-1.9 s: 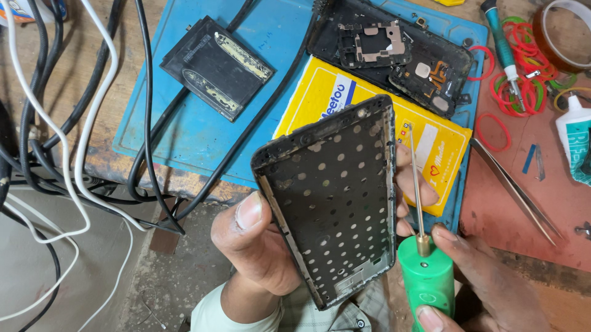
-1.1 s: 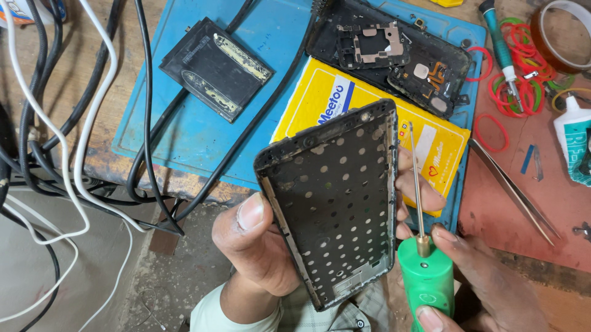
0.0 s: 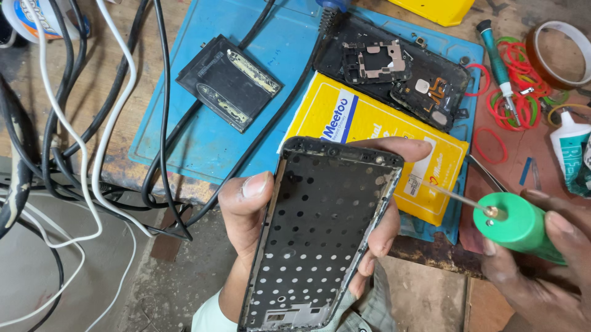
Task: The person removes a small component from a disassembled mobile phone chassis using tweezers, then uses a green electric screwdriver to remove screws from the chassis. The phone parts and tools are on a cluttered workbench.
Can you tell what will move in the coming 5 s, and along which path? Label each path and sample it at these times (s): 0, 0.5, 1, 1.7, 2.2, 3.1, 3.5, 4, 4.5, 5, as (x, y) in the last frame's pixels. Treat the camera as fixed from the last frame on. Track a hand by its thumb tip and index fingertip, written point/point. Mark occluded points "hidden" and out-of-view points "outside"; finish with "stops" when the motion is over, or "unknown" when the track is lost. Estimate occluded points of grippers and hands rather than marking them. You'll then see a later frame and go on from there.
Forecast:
black perforated phone chassis: (319, 235) (325, 226) (331, 228) (335, 230) (338, 232) (352, 236) (358, 239) (361, 245) (359, 254) (356, 254)
green electric screwdriver: (519, 226) (518, 226) (520, 223) (520, 223) (518, 224) (517, 225) (515, 224) (512, 223) stops
left hand: (254, 170)/(415, 151) (258, 167)/(414, 167) (264, 174)/(419, 170) (272, 176)/(424, 166) (280, 173)/(423, 177) (313, 176)/(434, 191) (323, 179)/(436, 194) (334, 186)/(437, 196) (329, 182)/(438, 194) (328, 183)/(432, 188)
right hand: (492, 239)/(560, 217) (490, 237)/(550, 211) (491, 237)/(551, 211) (492, 239)/(552, 214) (495, 237)/(553, 213) (495, 239)/(556, 214) (492, 234)/(557, 211) (491, 235)/(559, 210) (484, 238)/(555, 207) (481, 237)/(549, 203)

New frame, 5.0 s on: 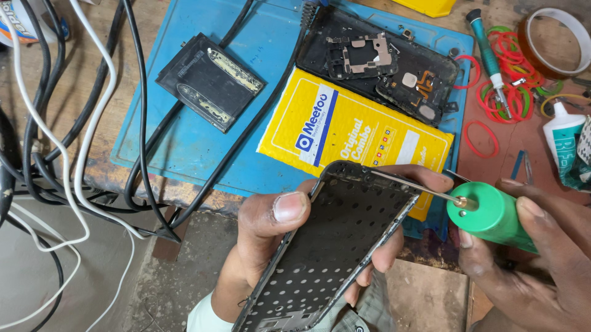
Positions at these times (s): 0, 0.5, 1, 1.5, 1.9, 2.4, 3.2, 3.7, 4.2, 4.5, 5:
black perforated phone chassis: (327, 251) (331, 252) (307, 247) (308, 251) (313, 253) (314, 254) (313, 254) (324, 256) (302, 252) (298, 250) (306, 255)
left hand: (290, 180)/(408, 182) (295, 184)/(415, 197) (257, 175)/(417, 170) (259, 181)/(406, 185) (263, 181)/(410, 186) (265, 182)/(408, 185) (266, 184)/(410, 183) (285, 187)/(415, 190) (248, 178)/(402, 174) (239, 172)/(403, 175) (259, 178)/(403, 177)
right hand: (467, 230)/(531, 193) (468, 234)/(530, 197) (472, 234)/(528, 194) (460, 239)/(522, 203) (464, 236)/(528, 201) (462, 237)/(524, 201) (459, 239)/(520, 200) (461, 236)/(524, 202) (462, 233)/(511, 198) stops

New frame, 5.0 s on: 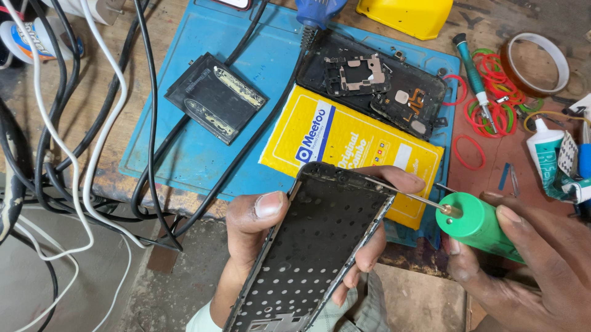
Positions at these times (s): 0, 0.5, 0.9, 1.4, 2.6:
black perforated phone chassis: (310, 254) (316, 257) (314, 254) (310, 258) (316, 239)
green electric screwdriver: (478, 226) (481, 227) (481, 227) (482, 251) (473, 213)
left hand: (269, 181)/(398, 183) (278, 183)/(393, 186) (271, 183)/(402, 181) (265, 192)/(391, 181) (268, 176)/(386, 165)
right hand: (455, 242)/(498, 204) (458, 240)/(507, 205) (455, 243)/(505, 206) (465, 261)/(511, 228) (457, 225)/(504, 204)

